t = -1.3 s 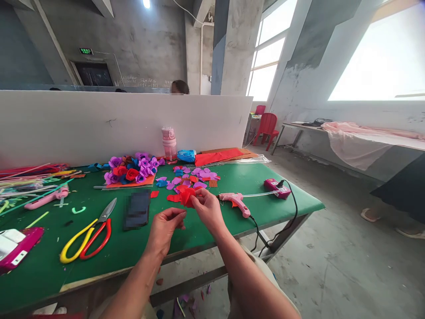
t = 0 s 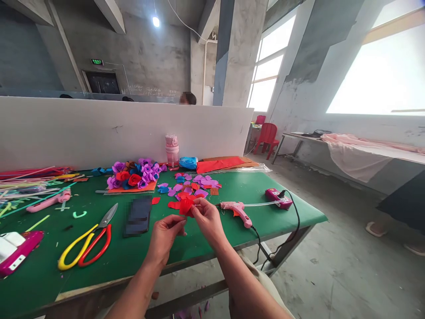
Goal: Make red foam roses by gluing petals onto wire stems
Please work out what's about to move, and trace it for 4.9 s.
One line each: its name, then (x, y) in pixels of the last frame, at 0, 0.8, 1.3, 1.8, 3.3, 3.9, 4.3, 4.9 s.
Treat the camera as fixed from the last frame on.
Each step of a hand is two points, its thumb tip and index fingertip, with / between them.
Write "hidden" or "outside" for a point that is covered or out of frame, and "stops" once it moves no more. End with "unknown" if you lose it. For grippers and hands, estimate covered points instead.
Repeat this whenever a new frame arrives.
red foam rose on wire stem: (186, 205) (185, 205) (184, 204) (183, 205) (181, 203) (177, 207) (176, 209) (178, 206)
left hand: (188, 220)/(187, 220) (188, 219)/(185, 221) (187, 219)/(185, 220) (189, 220)/(186, 220) (176, 213)/(177, 214) (177, 215)/(179, 213) (176, 215)/(178, 209) (173, 213)/(173, 207)
right hand: (190, 206)/(191, 208) (191, 204)/(186, 210) (186, 218)/(182, 212) (186, 215)/(183, 212) (181, 213)/(185, 206) (177, 219)/(180, 209) stops

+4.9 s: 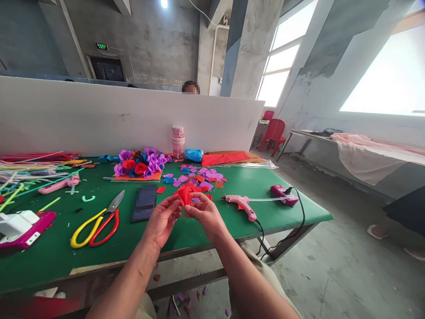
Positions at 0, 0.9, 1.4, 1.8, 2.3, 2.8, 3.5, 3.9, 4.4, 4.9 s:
red foam rose on wire stem: (185, 195) (184, 194) (180, 193) (177, 191) (184, 193) stops
left hand: (180, 201)/(180, 196) (183, 203)/(183, 202) (181, 202)/(180, 200) (179, 201)/(179, 199) (186, 203)/(184, 200) stops
right hand: (185, 207)/(188, 197) (184, 207)/(188, 198) (184, 206)/(186, 203) (212, 190)/(214, 193) (186, 203)/(187, 203) (186, 202)/(188, 204) (187, 204)/(187, 204) (187, 204)/(188, 202) (190, 203)/(190, 203) (190, 205)/(190, 204)

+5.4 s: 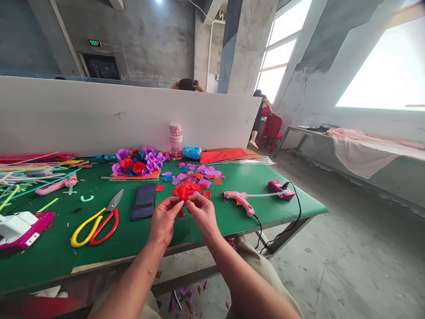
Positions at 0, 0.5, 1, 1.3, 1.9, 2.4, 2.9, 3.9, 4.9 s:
red foam rose on wire stem: (184, 192) (182, 192) (179, 192) (175, 192) (181, 194) (182, 207) (175, 215) (167, 213) (169, 213)
pink hot glue gun: (239, 198) (239, 198) (239, 198) (239, 198) (245, 193) (249, 190) (247, 261) (225, 259) (215, 267)
left hand: (186, 201)/(183, 200) (187, 202)/(183, 201) (185, 202)/(180, 199) (182, 201)/(177, 199) (188, 205)/(184, 200) (190, 221)/(184, 215) (184, 229)/(179, 220) (176, 226)/(169, 218) (177, 227)/(171, 219)
right hand: (187, 202)/(187, 203) (188, 201)/(185, 204) (183, 206)/(180, 201) (215, 186)/(210, 185) unknown

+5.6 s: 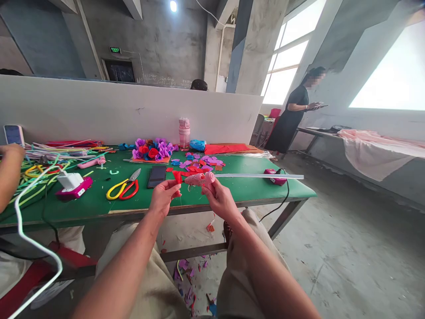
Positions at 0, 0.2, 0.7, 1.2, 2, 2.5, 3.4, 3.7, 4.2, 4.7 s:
pink hot glue gun: (202, 181) (202, 180) (201, 180) (201, 181) (212, 175) (219, 178) (231, 183) stops
right hand: (204, 188)/(203, 182) (204, 188)/(203, 181) (204, 189)/(203, 181) (204, 189)/(203, 182) (213, 180)/(211, 184) unknown

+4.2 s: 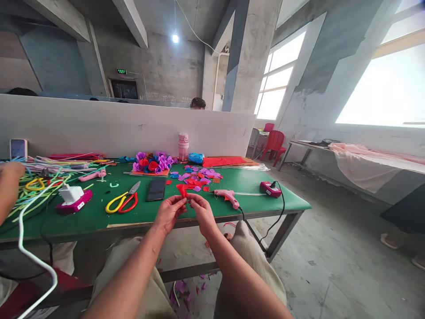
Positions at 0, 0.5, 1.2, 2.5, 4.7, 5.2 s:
red foam rose on wire stem: (183, 190) (181, 189) (173, 186) (181, 190) (197, 173) (194, 175)
left hand: (188, 199)/(186, 198) (187, 198)/(184, 198) (182, 195)/(181, 196) (178, 194)/(178, 193) unknown
right hand: (191, 200)/(185, 196) (190, 202)/(183, 195) (201, 192)/(201, 197) (197, 196)/(197, 197) (199, 195)/(198, 200) (196, 196)/(195, 200)

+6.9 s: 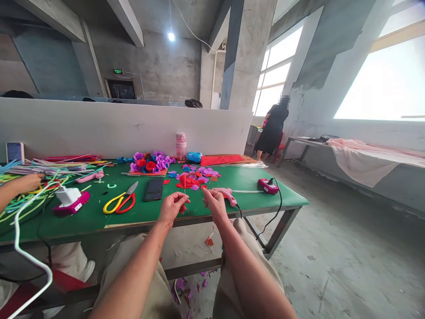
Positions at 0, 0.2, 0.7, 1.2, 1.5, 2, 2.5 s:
red foam rose on wire stem: (184, 180) (184, 180) (184, 180) (184, 180) (185, 180) (186, 181) (197, 186)
right hand: (203, 188)/(207, 202) (201, 190)/(196, 192) (203, 196)/(197, 186) (197, 193)/(194, 193) (196, 195)/(197, 188) (201, 190)/(200, 186) (193, 194)/(193, 196)

